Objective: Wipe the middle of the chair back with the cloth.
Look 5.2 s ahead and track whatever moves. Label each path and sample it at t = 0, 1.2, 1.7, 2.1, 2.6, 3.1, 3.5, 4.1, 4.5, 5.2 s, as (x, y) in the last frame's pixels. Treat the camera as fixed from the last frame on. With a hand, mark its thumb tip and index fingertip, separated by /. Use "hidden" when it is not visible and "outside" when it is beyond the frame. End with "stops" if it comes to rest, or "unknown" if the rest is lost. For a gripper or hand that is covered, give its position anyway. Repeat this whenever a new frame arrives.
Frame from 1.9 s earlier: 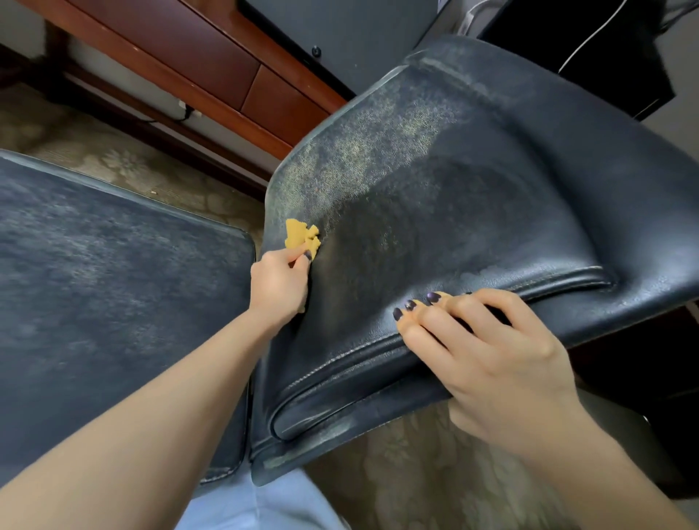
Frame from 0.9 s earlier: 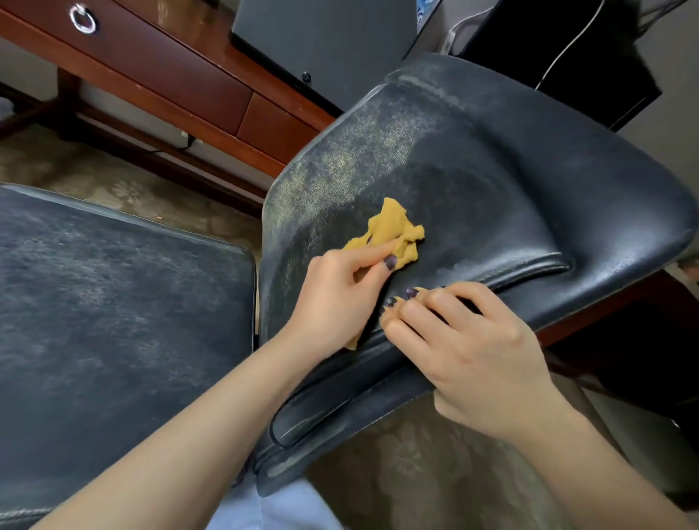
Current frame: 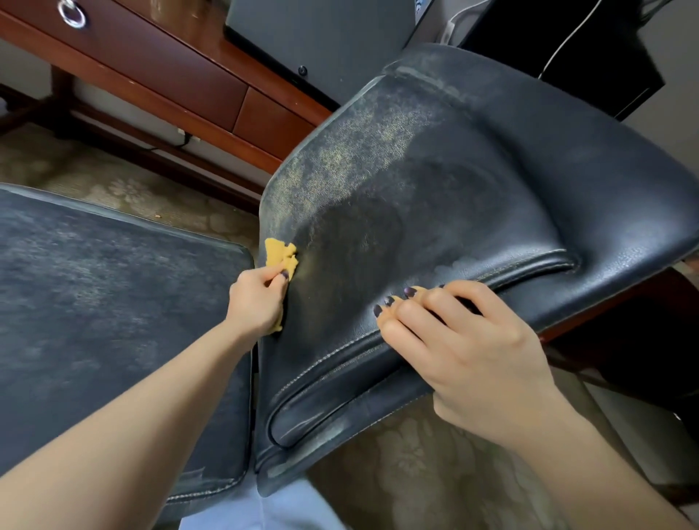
yellow cloth: (280, 260) (368, 292) (464, 256) (363, 313) (296, 361) (254, 403) (465, 298) (365, 349) (316, 375) (243, 444)
left hand: (280, 270)/(288, 289) (375, 317)/(403, 297) (459, 298)/(485, 272) (370, 351)/(380, 315) (302, 395)/(315, 370) (254, 431)/(268, 405) (443, 352)/(465, 331) (348, 381)/(374, 365) (303, 403)/(329, 390) (205, 495)/(253, 464)
right hand: (436, 334)/(401, 321) (450, 343)/(399, 304) (473, 348)/(450, 358) (491, 351)/(461, 361) (488, 360)/(452, 362) (451, 391)/(414, 392) (471, 402)/(450, 394) (389, 416)/(371, 411) (337, 435)/(333, 445) (298, 516)/(283, 513)

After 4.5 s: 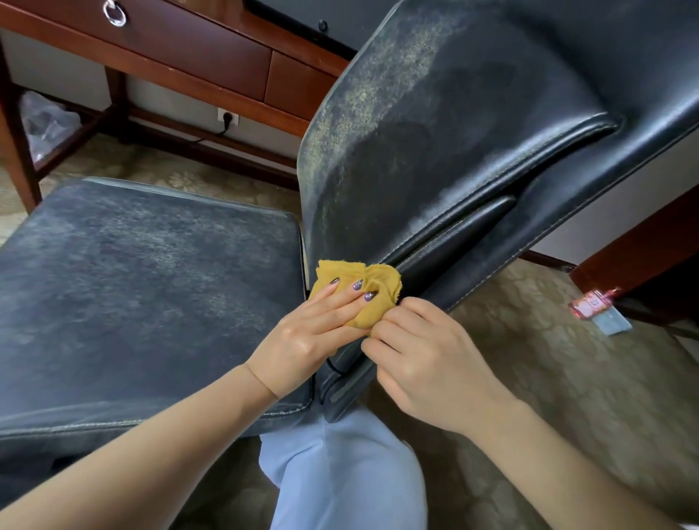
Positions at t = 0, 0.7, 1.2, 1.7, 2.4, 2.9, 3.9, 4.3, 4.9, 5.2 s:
yellow cloth: (360, 291) (305, 366) (298, 480) (401, 319) (459, 299) (456, 290) (370, 357) (412, 320) (463, 262) (432, 292)
left hand: (351, 316)/(373, 303) (279, 406)/(316, 380) (326, 432)/(363, 428) (342, 391)/(387, 356) (411, 392)/(456, 386) (329, 350)/(373, 326) (318, 358)/(349, 360) (337, 333)/(359, 297) (371, 305)/(362, 229) (370, 305)/(364, 229)
right hand: (383, 338)/(382, 349) (357, 415)/(344, 415) (368, 404)/(311, 382) (447, 249)/(439, 270) (457, 324)/(445, 320) (466, 325)/(450, 298) (383, 378)/(375, 375) (427, 333)/(425, 327) (450, 279)/(460, 271) (412, 302)/(427, 301)

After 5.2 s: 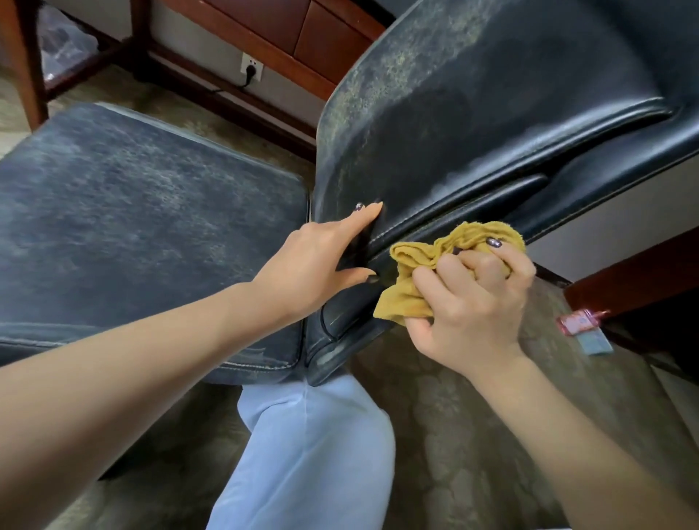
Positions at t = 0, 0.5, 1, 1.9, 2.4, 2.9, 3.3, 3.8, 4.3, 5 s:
yellow cloth: (439, 266) (396, 298) (357, 328) (376, 321) (334, 355) (345, 352) (412, 306) (406, 297) (357, 338) (315, 371)
left hand: (374, 270)/(382, 192) (371, 272)/(378, 197) (372, 267)/(381, 189) (373, 268)/(379, 192) (373, 275)/(376, 196) (364, 270)/(370, 199) (357, 276)/(366, 207) (337, 286)/(350, 219) (339, 290)/(348, 222) (339, 288)/(344, 220)
right hand: (418, 274)/(433, 274) (388, 307)/(389, 307) (380, 331)/(353, 318) (385, 330)/(377, 315) (350, 361)/(344, 360) (361, 345)/(357, 343) (424, 303)/(416, 294) (406, 302)/(412, 281) (367, 345)/(361, 339) (340, 389)/(339, 388)

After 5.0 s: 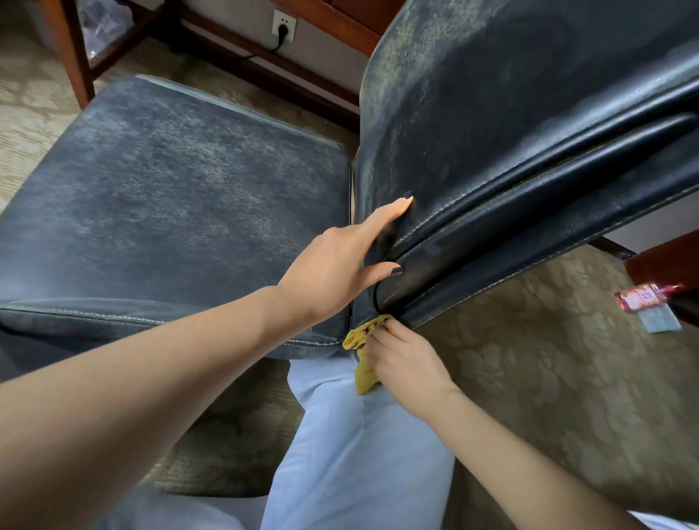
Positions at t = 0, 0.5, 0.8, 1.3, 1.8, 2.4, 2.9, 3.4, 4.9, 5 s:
yellow cloth: (366, 348) (435, 313) (444, 291) (402, 310) (383, 323) (395, 330) (482, 278) (451, 267) (409, 329) (429, 318)
left hand: (397, 264)/(404, 188) (387, 269)/(408, 193) (365, 271)/(405, 199) (357, 275)/(408, 198) (354, 280)/(409, 199) (363, 281)/(410, 198) (358, 273)/(404, 194) (367, 278)/(407, 198) (358, 277)/(401, 199) (360, 278)/(399, 196)
right hand: (393, 367)/(391, 365) (453, 304)/(441, 298) (457, 285)/(448, 268) (412, 303)/(402, 294) (400, 315)/(395, 326) (416, 326)/(413, 335) (508, 262)/(501, 249) (508, 241)/(478, 232) (425, 309)/(429, 331) (450, 301)/(447, 313)

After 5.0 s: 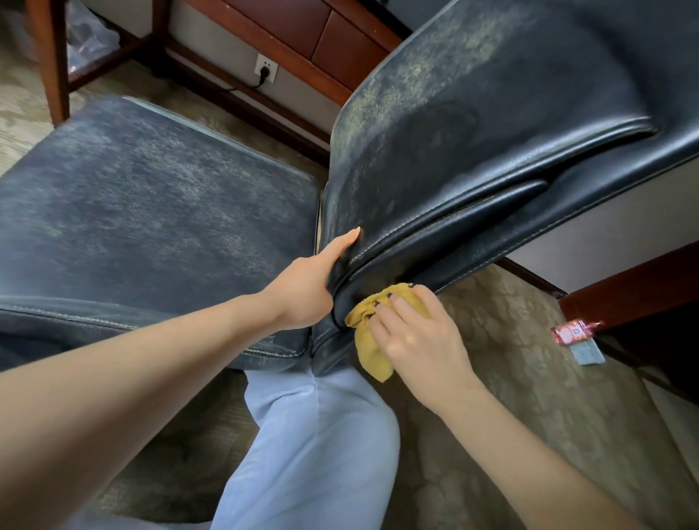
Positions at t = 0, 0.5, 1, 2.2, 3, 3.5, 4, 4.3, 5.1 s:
yellow cloth: (377, 325) (483, 257) (435, 274) (307, 365) (360, 333) (335, 345) (310, 366) (323, 360) (358, 333)
left hand: (321, 289)/(356, 223) (319, 290)/(355, 222) (324, 292)/(357, 223) (256, 338)/(260, 306) (248, 343)/(258, 309) (244, 346)/(259, 309) (244, 346)/(258, 310) (242, 348)/(257, 310) (236, 352)/(256, 311)
right hand: (393, 310)/(392, 322) (515, 231)/(502, 231) (445, 273)/(455, 268) (312, 393)/(312, 397) (379, 318)/(377, 332) (357, 344)/(352, 357) (315, 382)/(318, 371) (342, 369)/(349, 368) (380, 326)/(380, 325)

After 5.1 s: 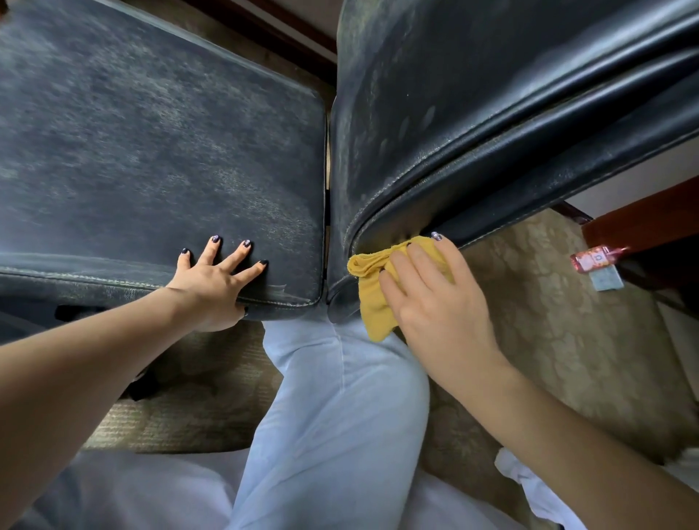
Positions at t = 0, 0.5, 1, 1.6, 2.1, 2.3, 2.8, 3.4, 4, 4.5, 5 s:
yellow cloth: (384, 281) (350, 300) (328, 314) (324, 355) (305, 262) (315, 274) (319, 239) (316, 229) (320, 270) (330, 220) (322, 221)
left hand: (247, 303)/(263, 257) (248, 305)/(265, 255) (283, 322)/(276, 263) (311, 320)/(324, 324) (329, 252)/(344, 260) (342, 265)/(359, 261) (342, 231)/(351, 254) (319, 241)/(313, 218) (345, 301)/(355, 270) (339, 246)/(354, 224) (331, 253)/(356, 229)
right hand: (411, 273)/(410, 271) (373, 288)/(371, 295) (349, 312)/(353, 330) (333, 279)/(334, 304) (370, 251)/(347, 240) (359, 248)/(345, 232) (361, 245)/(350, 240) (364, 242)/(348, 233) (363, 244)/(353, 238) (362, 248)/(355, 241) (363, 248)/(352, 237)

